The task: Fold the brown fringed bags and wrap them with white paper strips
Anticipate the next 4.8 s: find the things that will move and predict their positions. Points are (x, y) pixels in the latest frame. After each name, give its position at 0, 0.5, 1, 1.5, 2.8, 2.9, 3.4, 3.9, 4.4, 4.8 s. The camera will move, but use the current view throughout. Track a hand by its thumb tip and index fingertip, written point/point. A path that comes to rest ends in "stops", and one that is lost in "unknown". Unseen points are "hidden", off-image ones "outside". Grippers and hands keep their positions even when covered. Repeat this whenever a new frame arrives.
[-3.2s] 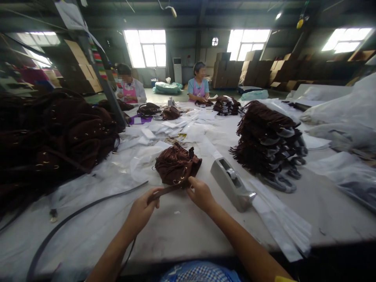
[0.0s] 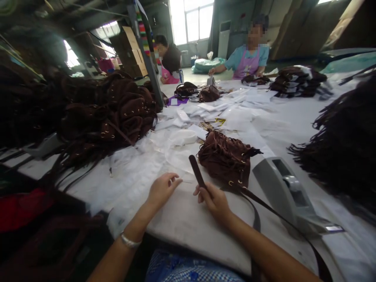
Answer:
brown fringed bag with long strap: (226, 161) (231, 161) (232, 161) (228, 166) (228, 165) (226, 165) (225, 166) (225, 166) (225, 168) (216, 175)
long white paper sleeve: hidden (166, 134) (129, 122) (125, 171) (135, 174) (135, 174) (151, 173) (201, 212) (154, 259) (72, 271)
short white paper strip: hidden (156, 252) (156, 252) (156, 252) outside outside outside outside outside hidden
left hand: (181, 181)/(179, 180) (162, 116)/(164, 114) (89, 91)/(85, 87) (96, 175)/(90, 175) outside outside/(46, 276) (152, 177)/(153, 180) (207, 247)/(207, 229) outside (45, 265)/(33, 256)
right hand: (202, 189)/(197, 193) (209, 182)/(204, 182) (213, 181)/(208, 183) (206, 185)/(202, 186) (203, 187)/(201, 187) (202, 187)/(200, 188) (200, 192)/(198, 193) (213, 180)/(210, 180) (215, 175)/(213, 176) (192, 203)/(189, 202)

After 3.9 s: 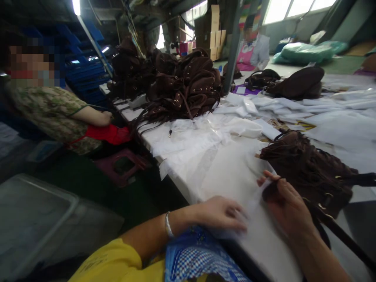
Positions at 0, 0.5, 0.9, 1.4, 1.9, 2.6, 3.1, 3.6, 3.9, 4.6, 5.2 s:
brown fringed bag with long strap: (308, 172) (305, 174) (295, 174) (306, 174) (315, 172) (309, 172) (316, 174) (310, 172) (310, 173) (312, 173) (317, 175)
long white paper sleeve: (254, 200) (197, 206) (145, 177) (199, 138) (223, 158) (208, 153) (225, 179) (218, 159) (224, 162) (227, 161) (224, 176)
short white paper strip: (151, 197) (162, 203) hidden hidden hidden hidden hidden hidden hidden hidden hidden
left hand: (249, 231)/(249, 219) (159, 228)/(162, 235) (135, 165)/(133, 156) (205, 134)/(205, 126) (229, 171)/(235, 170) (212, 143)/(211, 141) (235, 172)/(239, 174) (217, 154)/(217, 154) (222, 157)/(221, 157) (229, 171)/(229, 170) (220, 183)/(220, 184)
right hand: (278, 180)/(271, 178) (283, 177)/(278, 177) (245, 186)/(236, 186) (204, 186)/(196, 187) (232, 166)/(220, 167) (233, 198)/(223, 198) (236, 182)/(230, 188) (234, 203)/(227, 206) (236, 198)/(228, 200) (236, 196)/(232, 192) (240, 201)/(234, 205)

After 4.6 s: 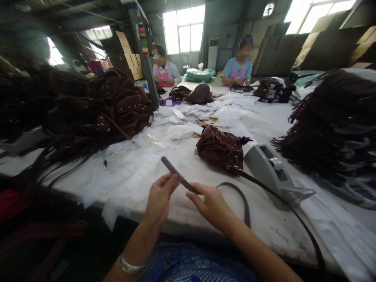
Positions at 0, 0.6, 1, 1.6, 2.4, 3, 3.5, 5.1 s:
brown fringed bag with long strap: (221, 150) (223, 150) (225, 145) (220, 146) (197, 150) (187, 142) (198, 139) (213, 146)
long white paper sleeve: (170, 168) (172, 183) (169, 219) (157, 226) (131, 223) (113, 211) (105, 211) (154, 200)
left hand: (177, 176)/(177, 174) (173, 191)/(175, 192) (154, 222)/(138, 253) (140, 251)/(137, 220) (126, 229)/(133, 238) (110, 208)/(127, 214) (100, 191)/(122, 197) (148, 206)/(149, 205)
right hand: (190, 193)/(187, 192) (194, 197)/(191, 203) (204, 195)/(198, 199) (190, 209)/(185, 213) (144, 215)/(121, 207) (125, 206)/(130, 210) (126, 193)/(134, 198) (172, 197)/(165, 198)

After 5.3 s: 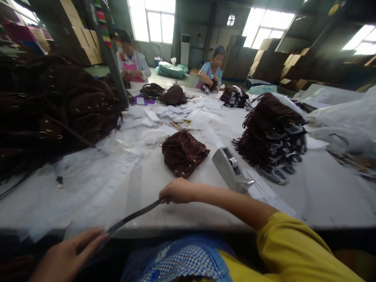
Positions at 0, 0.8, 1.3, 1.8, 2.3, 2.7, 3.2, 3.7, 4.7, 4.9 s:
brown fringed bag with long strap: (183, 154) (175, 162) (176, 163) (178, 159) (179, 156) (177, 156) (171, 164) (153, 170) (147, 177) (152, 173)
long white paper sleeve: (112, 231) (135, 209) (130, 214) (129, 223) (142, 203) (141, 194) (135, 206) (115, 230) (114, 226) (118, 214)
left hand: (108, 232)/(107, 231) (137, 209)/(139, 206) (125, 199)/(126, 192) (125, 222)/(126, 236) (139, 201)/(141, 208) (142, 193)/(146, 198) (134, 201)/(135, 213) (89, 263)/(87, 281) (122, 208)/(121, 224) (95, 243)/(96, 256)
right hand: (166, 200)/(163, 203) (146, 205)/(141, 200) (134, 218)/(133, 208) (150, 206)/(147, 204) (158, 192)/(148, 187) (155, 196)/(143, 190) (146, 201)/(140, 195) (148, 193)/(154, 193) (134, 202)/(145, 199) (147, 188)/(154, 185)

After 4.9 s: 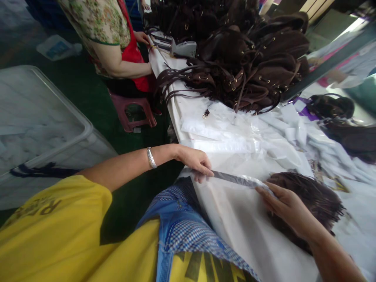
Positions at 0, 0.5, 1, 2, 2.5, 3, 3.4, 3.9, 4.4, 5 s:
brown fringed bag with long strap: (305, 205) (293, 195) (312, 207) outside (331, 213) (345, 216) (341, 213) (342, 216) (327, 205) (319, 199)
long white paper sleeve: (226, 177) (233, 173) (225, 175) (253, 197) (247, 203) (278, 198) (267, 181) (256, 172) (238, 172) (229, 168)
left hand: (218, 181)/(206, 182) (230, 176)/(220, 177) (233, 180)/(220, 183) (286, 201)/(264, 201) (291, 132)/(283, 132) (290, 148)/(285, 145) (270, 204)/(276, 210) (253, 216)/(272, 222) (260, 235)/(262, 235) (259, 245)/(261, 248)
right hand: (257, 191)/(254, 193) (250, 195)/(246, 181) (281, 210)/(269, 194) (276, 203)/(256, 190) unknown

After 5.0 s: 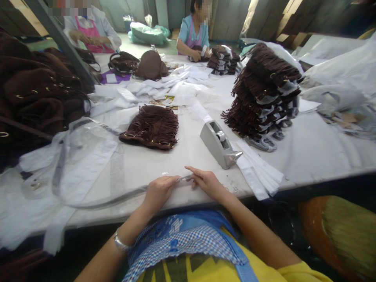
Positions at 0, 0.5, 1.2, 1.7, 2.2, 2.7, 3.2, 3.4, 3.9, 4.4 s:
long white paper sleeve: (82, 204) (78, 205) (72, 205) (69, 197) (66, 194) (63, 190) (68, 189) (71, 189) (75, 185) (80, 175)
left hand: (175, 182)/(180, 179) (179, 186)/(183, 183) (161, 199)/(167, 195) (166, 195)/(169, 190) (169, 197)/(174, 192) (169, 194)/(170, 186) (174, 193)/(170, 193) (171, 193)/(172, 191) (171, 191)/(172, 187) (173, 184)/(173, 181)
right hand: (193, 177)/(186, 167) (187, 177)/(185, 175) (179, 172)/(181, 166) (175, 185)/(171, 191) (177, 187)/(179, 190) (172, 191)/(172, 192) (180, 191)/(174, 187) (178, 189)/(175, 190) (176, 188)/(172, 188) (179, 186)/(175, 183)

